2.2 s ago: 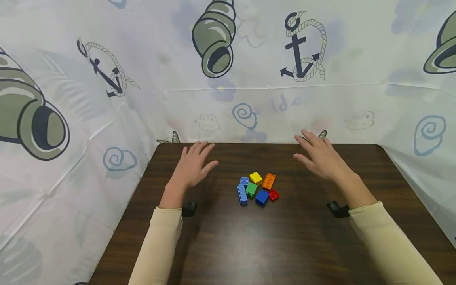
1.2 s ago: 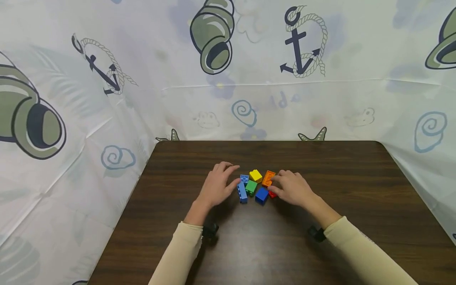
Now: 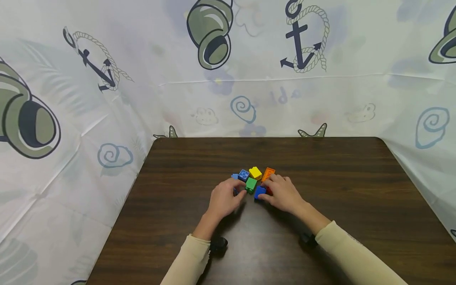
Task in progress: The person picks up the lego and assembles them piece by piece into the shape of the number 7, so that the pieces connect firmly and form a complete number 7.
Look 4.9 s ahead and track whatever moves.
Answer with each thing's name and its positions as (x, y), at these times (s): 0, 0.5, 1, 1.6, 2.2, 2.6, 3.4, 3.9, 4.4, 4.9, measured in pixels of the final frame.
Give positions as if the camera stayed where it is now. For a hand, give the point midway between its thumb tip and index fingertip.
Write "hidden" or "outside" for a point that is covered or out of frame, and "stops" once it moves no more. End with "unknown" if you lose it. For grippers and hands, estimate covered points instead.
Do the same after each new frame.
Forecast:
green square lego brick: (251, 184) (251, 184) (251, 184) (252, 185) (254, 185) (255, 175) (257, 177) (256, 184) stops
left hand: (239, 189) (249, 192) (247, 194) (246, 195) (248, 195) (249, 195) (249, 189) stops
right hand: (254, 192) (251, 195) (251, 185) (244, 186) (247, 185) (250, 174) (251, 176) (251, 183) stops

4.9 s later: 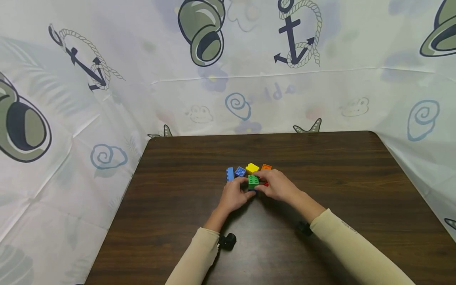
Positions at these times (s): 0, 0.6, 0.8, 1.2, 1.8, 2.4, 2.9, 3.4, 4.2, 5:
yellow square lego brick: (252, 168) (252, 168) (252, 168) (252, 168) (252, 168) (252, 168) (253, 168) (255, 168) (260, 160) (255, 175)
right hand: (248, 181) (247, 181) (247, 181) (247, 181) (248, 181) (251, 168) (247, 170) (247, 169) (254, 158) (249, 174)

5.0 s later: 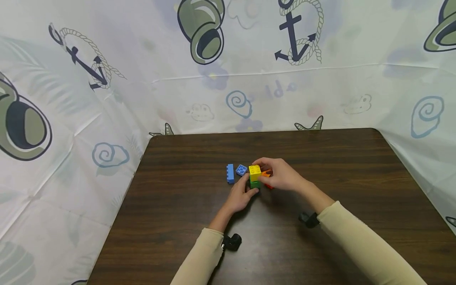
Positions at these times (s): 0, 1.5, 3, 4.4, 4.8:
long orange lego brick: (266, 173) (266, 173) (266, 173) (265, 173) (266, 164)
left hand: (251, 182) (251, 182) (252, 171) stops
right hand: (250, 172) (251, 176) (250, 174) (261, 173) (263, 165)

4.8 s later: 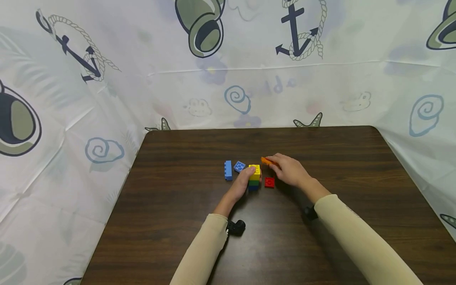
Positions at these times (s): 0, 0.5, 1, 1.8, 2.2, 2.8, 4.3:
long orange lego brick: (268, 162) (266, 159) (260, 153) (250, 168) stops
right hand: (262, 163) (259, 156) (252, 155) (244, 168) stops

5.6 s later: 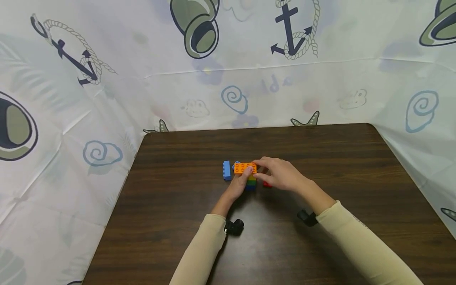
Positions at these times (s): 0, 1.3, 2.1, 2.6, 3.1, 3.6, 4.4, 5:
red square lego brick: (266, 184) (269, 172) (245, 163) (232, 167) (216, 166) (218, 166) (229, 169) (229, 169)
long light blue lego brick: (227, 170) (227, 170) (227, 170) (227, 170) (227, 170) (227, 168) (231, 187) (234, 202)
left hand: (248, 167) (249, 171) (233, 169) (226, 168) (212, 167) (214, 166) (228, 169) (230, 169)
right hand: (248, 171) (260, 173) (237, 164) (226, 168) (224, 178) (215, 196) (215, 193) (227, 204)

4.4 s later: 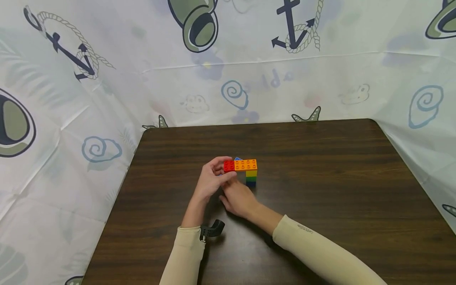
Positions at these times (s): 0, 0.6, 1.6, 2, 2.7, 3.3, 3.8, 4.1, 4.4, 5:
long light blue lego brick: (230, 184) (233, 199) (243, 203) (246, 197) (241, 159) (234, 163) stops
left hand: (228, 166) (230, 166) (231, 166) (231, 166) (231, 167) (231, 168) (231, 168) (232, 167) (226, 157) (225, 155)
right hand: (215, 190) (227, 201) (238, 205) (242, 198) (238, 160) (231, 163) (230, 161) (233, 157) stops

